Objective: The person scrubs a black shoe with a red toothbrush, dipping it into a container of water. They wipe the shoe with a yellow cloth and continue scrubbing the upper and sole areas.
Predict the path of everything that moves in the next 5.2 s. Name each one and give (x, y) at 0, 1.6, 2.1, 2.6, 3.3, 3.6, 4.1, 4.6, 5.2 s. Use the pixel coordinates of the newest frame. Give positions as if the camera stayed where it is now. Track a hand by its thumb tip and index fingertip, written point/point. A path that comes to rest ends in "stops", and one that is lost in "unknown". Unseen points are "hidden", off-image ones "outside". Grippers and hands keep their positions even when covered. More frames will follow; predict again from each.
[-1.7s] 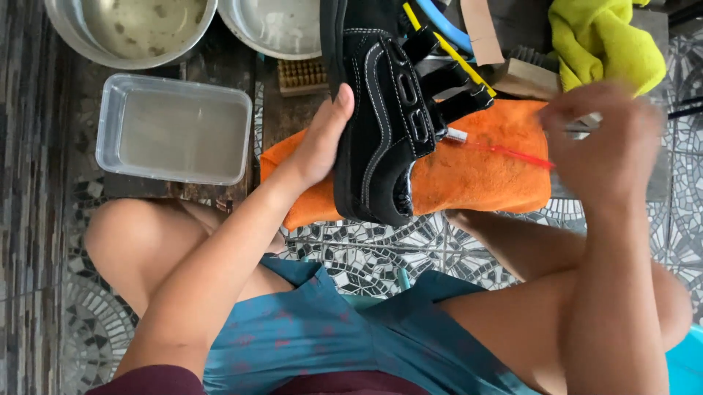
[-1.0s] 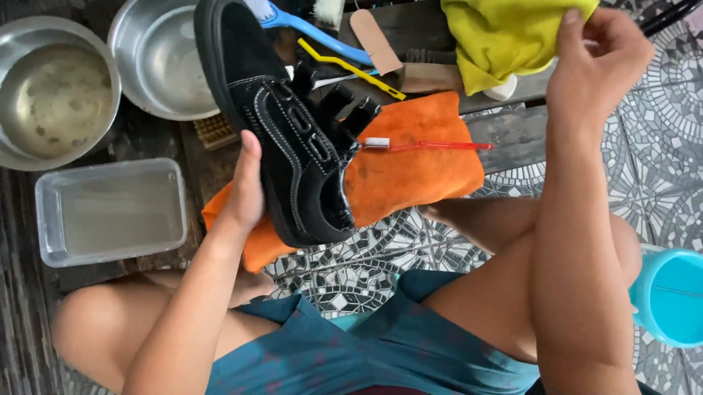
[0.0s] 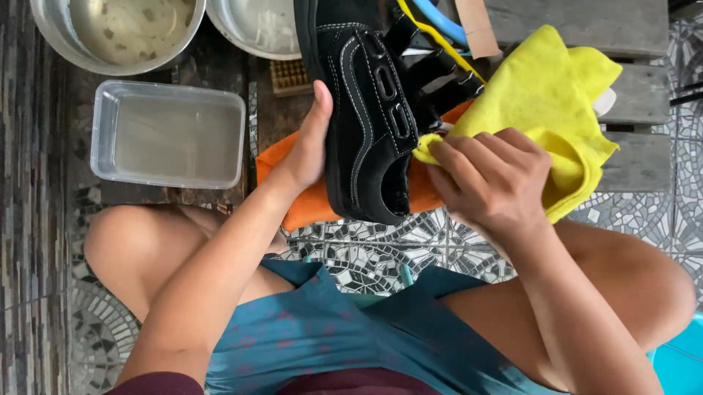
black shoe with straps: (365, 97) (360, 101) (346, 97) (354, 111) (351, 106) (350, 107) (356, 108) stops
red toothbrush: (495, 148) (495, 148) (495, 148) (495, 148) (483, 153) (516, 173) (424, 186) (425, 189) (423, 170)
yellow cloth: (544, 115) (493, 130) (512, 100) (534, 67) stops
left hand: (320, 86)/(373, 74) (318, 95)/(366, 91) (292, 81)/(362, 67) (304, 95)/(359, 83) (299, 90)/(346, 77) (299, 90)/(345, 76) (306, 92)/(350, 78) (312, 100)/(363, 87) (312, 99)/(360, 90)
right hand: (424, 150)/(435, 151) (428, 206)/(419, 203) unknown

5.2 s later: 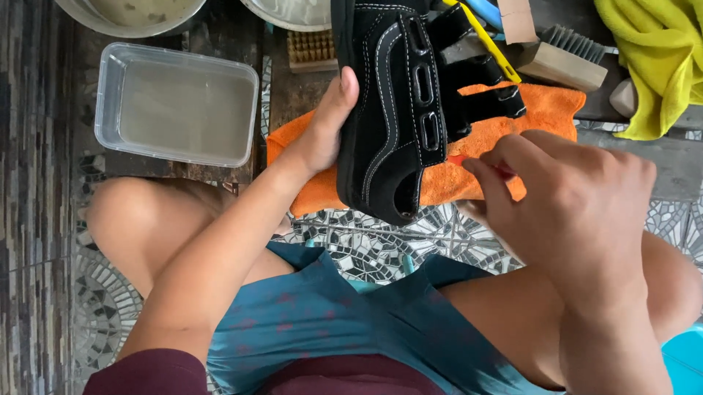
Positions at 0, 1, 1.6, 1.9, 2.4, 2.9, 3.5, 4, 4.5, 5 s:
black shoe with straps: (395, 92) (397, 98) (390, 93) (390, 88) (384, 87) (397, 98) (400, 95) (394, 96) (369, 86) (350, 85)
red toothbrush: (461, 161) (464, 203) (486, 163) (493, 143) (471, 151) (478, 180) (464, 179) (458, 191) (447, 176) (416, 229)
left hand: (350, 73)/(398, 67) (354, 88)/(394, 64) (347, 71)/(397, 68) (340, 67)/(396, 54) (337, 55)/(404, 59) (355, 72)/(409, 67) (356, 68)/(414, 64) (351, 70)/(410, 66) (308, 68)/(359, 53) (267, 86)/(347, 85)
right hand: (463, 154)/(515, 189) (478, 212)/(507, 221) (503, 158)/(525, 174) (507, 143)/(534, 154) (492, 155)/(508, 178) (473, 197)/(521, 218) (468, 178)/(497, 214) (466, 186)/(496, 221) (476, 172)/(500, 201) (447, 253)/(478, 264)

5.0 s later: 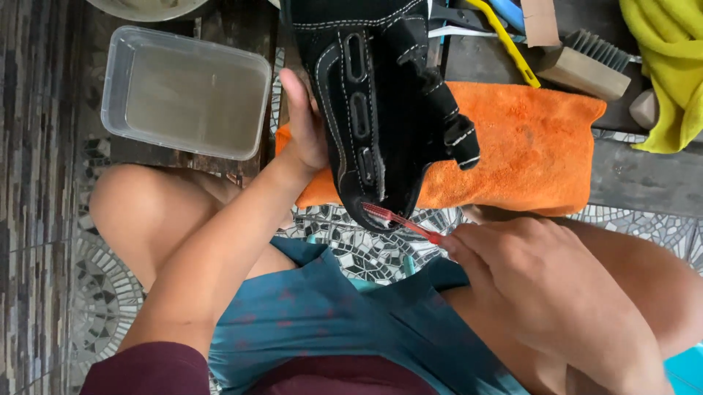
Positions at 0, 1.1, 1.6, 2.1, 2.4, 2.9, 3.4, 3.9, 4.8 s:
black shoe with straps: (368, 81) (374, 84) (383, 55) (414, 84) (413, 122) (449, 158) (464, 164) (464, 156) (350, 47)
red toothbrush: (433, 237) (461, 238) (448, 146) (434, 41) outside outside outside outside (498, 27)
left hand: (282, 78)/(365, 82) (303, 89)/(382, 82) (346, 51)/(388, 35) (368, 73)/(413, 54) (382, 111)/(417, 115) (416, 117)/(456, 157) (418, 132)/(465, 153) (418, 122)/(456, 154) (284, 60)/(383, 66)
right hand: (456, 260)/(488, 272) (496, 240)/(520, 274) unknown

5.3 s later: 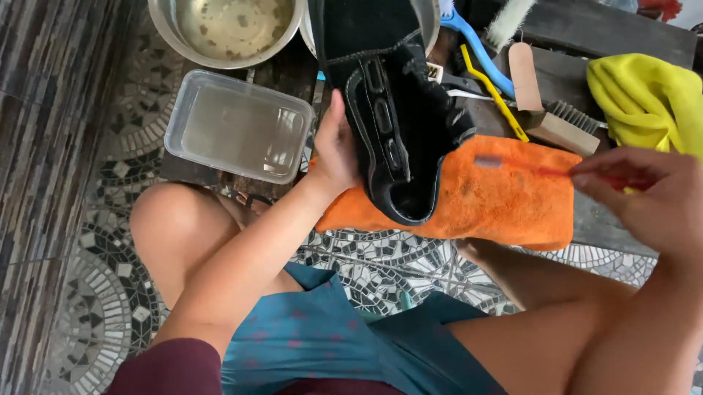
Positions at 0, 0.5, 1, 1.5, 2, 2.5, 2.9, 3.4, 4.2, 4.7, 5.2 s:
black shoe with straps: (384, 79) (379, 88) (409, 102) (407, 114) (402, 106) (399, 107) (399, 107) (398, 105) (396, 110) (398, 105) (406, 107)
red toothbrush: (566, 173) (543, 205) (478, 205) (471, 221) (477, 234) (478, 238) (467, 231) (483, 231) (468, 227) (474, 222) (477, 229)
left hand: (334, 91)/(382, 72) (337, 133)/(418, 79) (357, 139)/(420, 102) (362, 155)/(420, 143) (360, 145)/(419, 138) (360, 143)/(418, 133) (359, 140)/(415, 112) (360, 140)/(419, 112) (358, 145)/(416, 133) (358, 140)/(414, 131) (366, 142)/(427, 137)
right hand: (574, 177)/(578, 168) (561, 212)/(559, 203) (486, 233)/(506, 228) (484, 234)/(483, 244) (485, 242)/(479, 240) (491, 255)/(476, 243) (473, 250)/(463, 243) (492, 248)/(490, 243) (488, 238)/(494, 250) (497, 235)/(491, 243) (491, 236)/(494, 248)

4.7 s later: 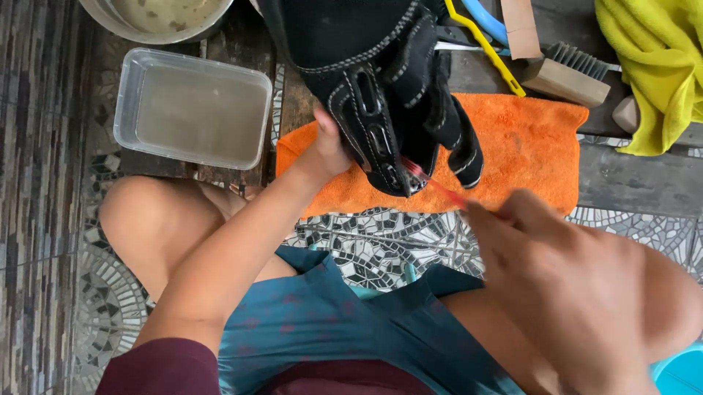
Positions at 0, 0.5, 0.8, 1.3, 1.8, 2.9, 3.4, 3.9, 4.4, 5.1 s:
black shoe with straps: (365, 68) (370, 70) (377, 75) (392, 69) (386, 68) (384, 64) stops
red toothbrush: (457, 199) (460, 207) (458, 211) (450, 200) (495, 202) (412, 216) (414, 201) (416, 224) (412, 205) (460, 225)
left hand: (321, 114)/(388, 97) (325, 117)/(400, 104) (332, 120)/(386, 82) (340, 111)/(386, 75) (336, 104)/(390, 72) (334, 103)/(391, 79) (339, 111)/(393, 79) (339, 120)/(398, 95) (334, 116)/(395, 88) (334, 111)/(400, 107)
right hand: (483, 213)/(477, 221) (475, 215)/(479, 228) (469, 220)/(478, 234) (472, 218)/(468, 221) (508, 226)/(495, 217) (394, 330)/(410, 248) (401, 308)/(417, 241) (425, 316)/(419, 247) (405, 295)/(420, 243) (442, 289)/(446, 239)

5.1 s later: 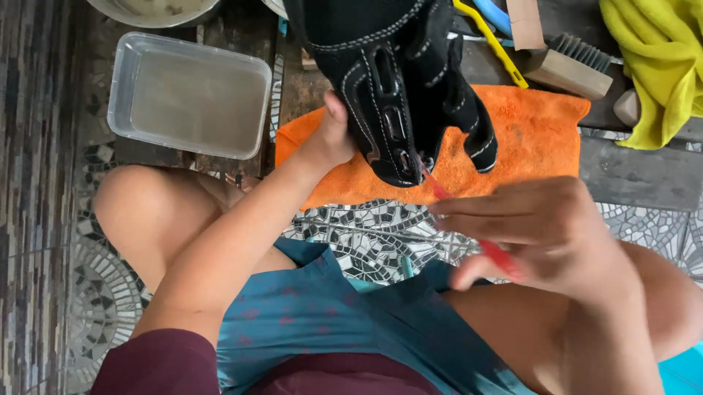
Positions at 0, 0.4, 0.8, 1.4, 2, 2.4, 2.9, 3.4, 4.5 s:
red toothbrush: (461, 217) (479, 199) (481, 195) (476, 190) (465, 180) (474, 189) (473, 207) (469, 200) (463, 208)
left hand: (335, 101)/(400, 98) (335, 99)/(398, 83) (335, 98)/(400, 89) (336, 101)/(401, 98) (332, 100)/(401, 94) (330, 97)/(405, 87) (332, 103)/(400, 100) (333, 108)/(398, 95) (332, 98)/(379, 61)
right hand: (442, 281)/(447, 231) (496, 228)/(507, 254) (487, 226)/(482, 252) (477, 209)/(451, 224) (474, 212)/(461, 234) (466, 220)/(456, 226) (483, 236)/(511, 254) (489, 200)/(513, 252) (454, 264)/(458, 215)

